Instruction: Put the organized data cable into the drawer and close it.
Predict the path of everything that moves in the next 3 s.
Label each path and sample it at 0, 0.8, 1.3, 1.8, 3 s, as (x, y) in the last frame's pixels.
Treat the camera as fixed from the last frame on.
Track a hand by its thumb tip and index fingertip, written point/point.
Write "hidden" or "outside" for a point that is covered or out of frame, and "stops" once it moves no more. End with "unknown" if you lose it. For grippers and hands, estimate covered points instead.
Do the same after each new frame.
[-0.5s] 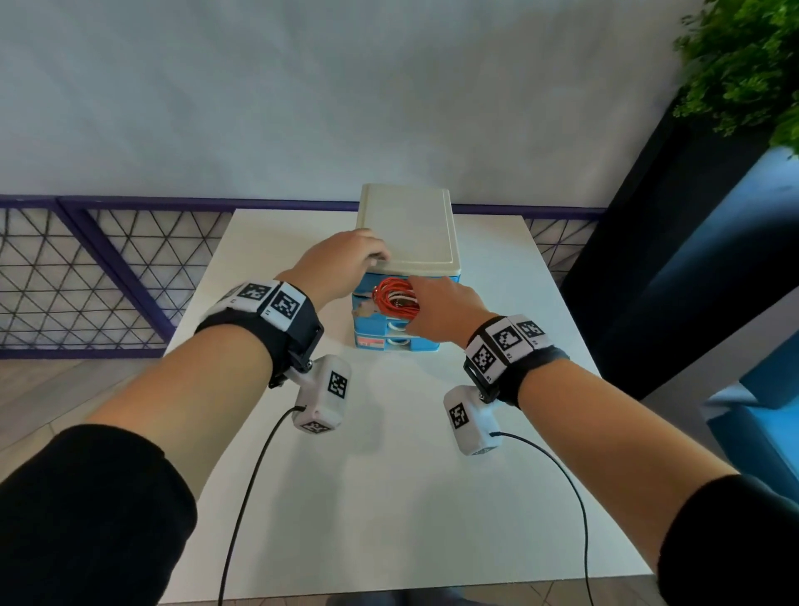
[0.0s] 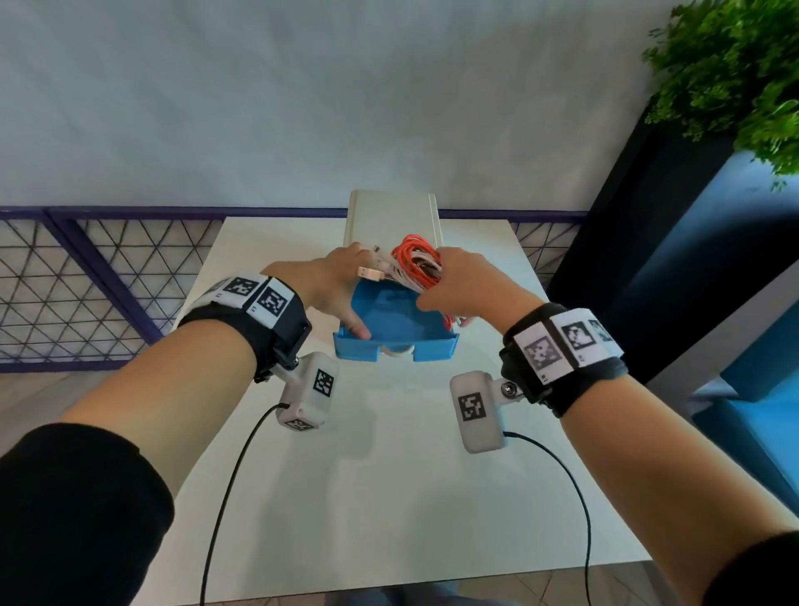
coiled orange and white data cable bundle: (413, 261) (383, 295) (381, 298) (372, 302) (386, 288)
blue plastic drawer: (395, 322) (385, 326) (385, 326) (387, 323) (390, 303)
left hand: (377, 341)/(375, 279) (372, 292)/(375, 271) (377, 304)/(381, 289) (380, 348)/(378, 276) (377, 302)/(370, 290)
right hand: (424, 301)/(426, 277) (357, 316)/(409, 280) (389, 324)/(391, 292) (383, 325)/(389, 299) (396, 286)/(393, 288)

